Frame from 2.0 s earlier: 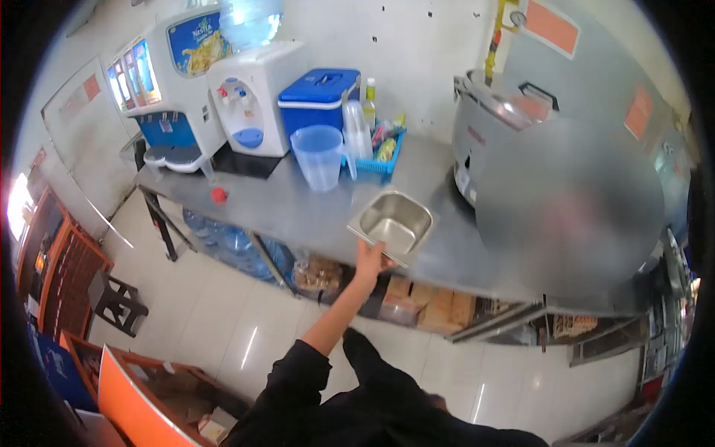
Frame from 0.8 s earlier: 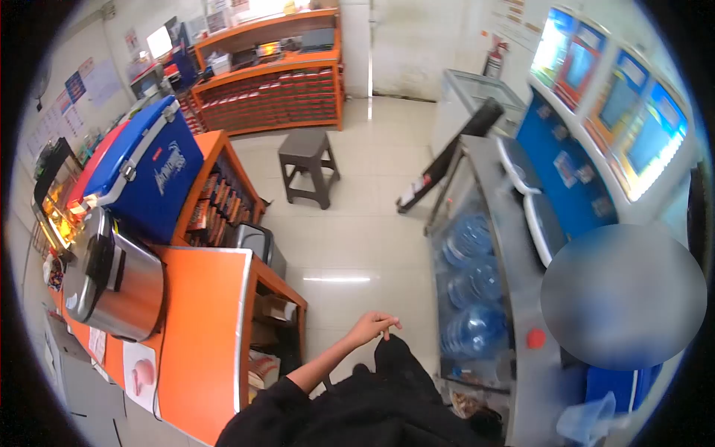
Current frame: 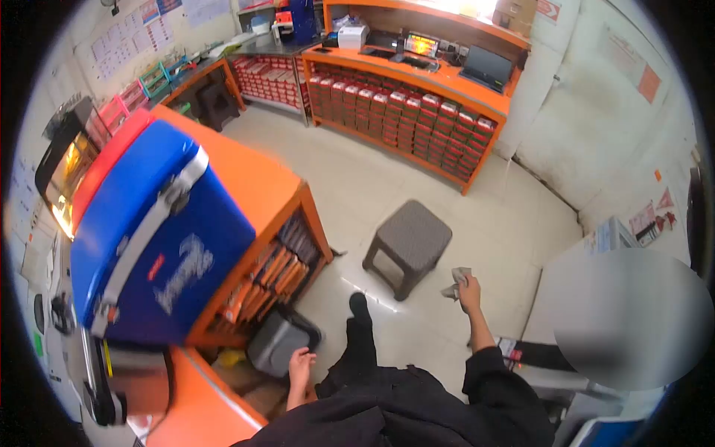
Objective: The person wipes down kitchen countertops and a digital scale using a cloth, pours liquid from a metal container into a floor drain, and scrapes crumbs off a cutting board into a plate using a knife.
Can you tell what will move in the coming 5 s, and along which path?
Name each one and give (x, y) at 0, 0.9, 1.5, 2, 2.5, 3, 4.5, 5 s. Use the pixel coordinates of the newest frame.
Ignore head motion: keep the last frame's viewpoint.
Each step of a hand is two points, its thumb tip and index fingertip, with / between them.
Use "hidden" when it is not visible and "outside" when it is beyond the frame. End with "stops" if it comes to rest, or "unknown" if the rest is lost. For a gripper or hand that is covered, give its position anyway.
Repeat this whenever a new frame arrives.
grey cloth: (457, 282) (405, 153) hidden hidden (177, 79) (160, 84) (133, 114) (128, 115)
clear plastic bag: hidden hidden hidden (131, 115) (131, 115) (131, 115) (148, 103) (149, 104)
left hand: (308, 357)/(307, 351) (294, 105)/(292, 103) (257, 25)/(259, 25) (206, 58)/(206, 58) (172, 84)/(171, 85) (143, 95)/(141, 96) (145, 101)/(145, 102) (146, 102)/(146, 104)
right hand: (459, 287)/(462, 280) (404, 150)/(406, 151) (295, 95)/(297, 97) (270, 90)/(273, 91) (178, 77)/(177, 77) (160, 87)/(159, 85) (132, 113)/(132, 114) (129, 115)/(127, 116)

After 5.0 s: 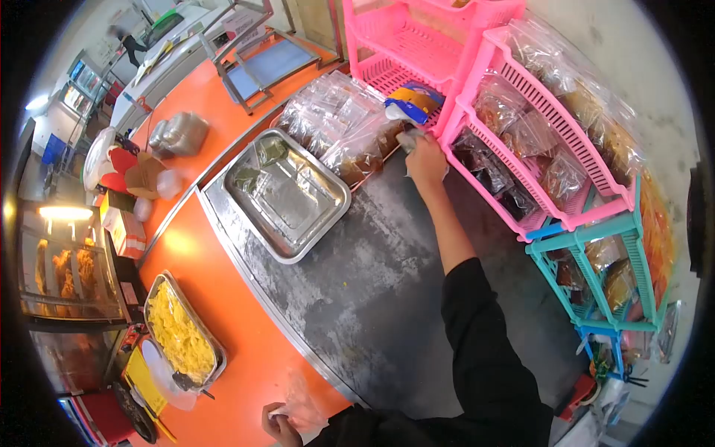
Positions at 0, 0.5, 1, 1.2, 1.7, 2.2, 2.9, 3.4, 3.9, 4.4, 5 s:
grey cloth: (413, 145) (349, 250) (449, 196) (323, 332) (402, 313) (366, 388) (440, 219) (433, 178) (407, 224) (308, 380) (256, 368)
clear plastic bag: (299, 405) (280, 416) outside (248, 443) (238, 445) (237, 444) (245, 433) (259, 418) (270, 406) (267, 412) outside
left hand: (280, 411)/(280, 405) (260, 425)/(265, 426) outside outside outside outside outside/(232, 446) (237, 431)/(242, 428) (249, 418)/(252, 415) (245, 421)/(245, 419) outside
right hand: (409, 156)/(414, 137) (350, 270)/(348, 259) (447, 207)/(443, 190) (336, 347)/(325, 339) (404, 331)/(402, 322) (371, 412)/(356, 396) (442, 230)/(444, 212) (432, 195)/(429, 180) (424, 226)/(418, 207) (287, 376)/(272, 367) (259, 373)/(251, 360)

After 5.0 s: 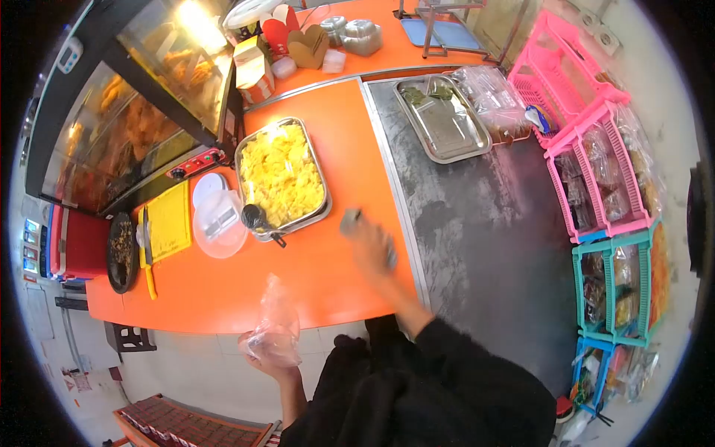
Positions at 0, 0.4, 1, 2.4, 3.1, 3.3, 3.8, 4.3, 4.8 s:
grey cloth: (360, 230) (368, 279) (316, 324) (260, 308) (339, 225) (337, 222) (351, 235) (388, 258) (383, 172)
clear plastic bag: (274, 326) (242, 376) (222, 412) (203, 337) (230, 222) (230, 220) (230, 215) (292, 271) (309, 192)
steel tray of yellow food: (281, 175) (281, 175) (281, 175) (281, 175) (280, 175) (281, 177) (295, 181) (343, 187) (340, 122)
left hand: (259, 336)/(255, 335) (231, 390)/(228, 382) (215, 425)/(211, 418) (177, 346)/(185, 333) (238, 183)/(234, 193) (245, 179)/(242, 196) (243, 181)/(232, 207) (297, 238)/(302, 239) (305, 152)/(307, 164)
right hand: (358, 237)/(361, 220) (370, 273)/(362, 257) (320, 315)/(317, 297) (257, 318)/(250, 313) (316, 193)/(327, 200) (315, 189)/(326, 198) (340, 204)/(348, 214) (392, 221)/(397, 230) (383, 136)/(388, 145)

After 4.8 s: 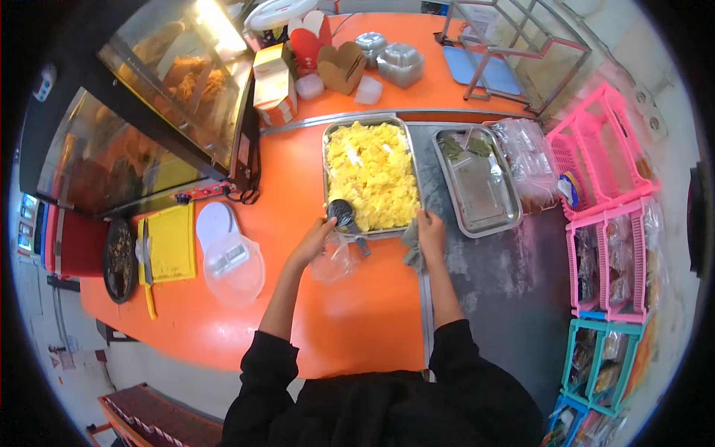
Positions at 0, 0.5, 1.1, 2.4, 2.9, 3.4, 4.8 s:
grey cloth: (413, 246) (387, 286) (284, 308) (290, 167) (266, 417) (338, 264) (262, 353)
clear plastic bag: (333, 259) (296, 333) (243, 340) (259, 431) outside outside (249, 437)
translucent plastic bowl: (234, 269) (234, 269) (212, 289) (207, 409) (191, 432) outside (200, 420)
left hand: (334, 217)/(332, 223) (265, 309)/(265, 311) (211, 317)/(216, 312) (225, 431)/(227, 426) outside/(223, 441) outside (222, 438)/(223, 431)
right hand: (421, 209)/(422, 214) (380, 298)/(381, 283) (295, 317)/(281, 304) (287, 183)/(291, 164) (278, 413)/(272, 408) (331, 274)/(330, 264) (274, 359)/(262, 350)

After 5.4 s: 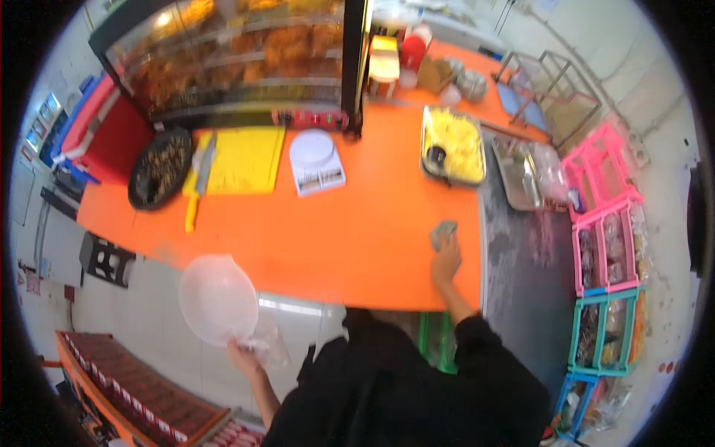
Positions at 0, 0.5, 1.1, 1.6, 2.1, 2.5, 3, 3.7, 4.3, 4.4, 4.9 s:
grey cloth: (444, 235) (331, 227) (272, 292) (284, 302) (292, 300) (300, 298) (338, 286) (458, 263) (439, 261) (430, 274) (452, 427)
clear plastic bag: (265, 343) (268, 323) (253, 341) (211, 386) (181, 418) (225, 339) (221, 350) (367, 296) (311, 253) (307, 249) (464, 343)
translucent plastic bowl: (218, 299) (219, 274) (207, 295) (167, 404) (150, 401) (205, 325) (200, 322) (404, 268) (421, 261) stops
left hand: (231, 338)/(229, 329) (229, 317)/(224, 309) (203, 338)/(200, 325) (177, 423)/(159, 413) (165, 425)/(147, 422) (196, 328)/(191, 335) (192, 337)/(184, 340) (380, 256)/(374, 259) (304, 233)/(304, 219) (297, 239)/(300, 215) (446, 331)/(448, 328)
right hand: (443, 246)/(445, 232) (341, 230)/(334, 227) (267, 280)/(253, 274) (288, 294)/(278, 281) (294, 291)/(283, 278) (304, 292)/(294, 279) (345, 281)/(340, 266) (467, 267)/(468, 255) (447, 265)/(449, 253) (434, 279)/(438, 267) (449, 435)/(460, 433)

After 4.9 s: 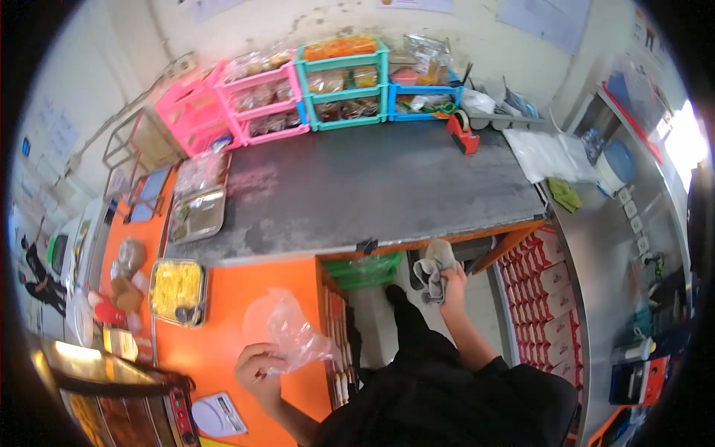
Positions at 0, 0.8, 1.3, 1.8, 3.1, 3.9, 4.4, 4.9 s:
grey cloth: (432, 272) (500, 166) (468, 154) (414, 174) (266, 332) (287, 415) (320, 426) (329, 437)
clear plastic bag: (296, 334) (417, 100) (415, 98) hidden hidden hidden hidden hidden
white digital scale: (218, 416) (218, 416) (218, 416) (218, 416) (218, 414) (245, 441) outside outside
left hand: (282, 360)/(279, 359) (419, 112)/(422, 105) (422, 107)/(406, 99) (347, 199)/(350, 212) (209, 416)/(190, 418) outside outside outside
right hand: (443, 272)/(441, 259) (504, 165)/(507, 163) (474, 149)/(472, 149) (417, 164)/(413, 159) (264, 328)/(255, 319) (283, 419)/(277, 422) (315, 430)/(306, 433) (312, 439)/(312, 437)

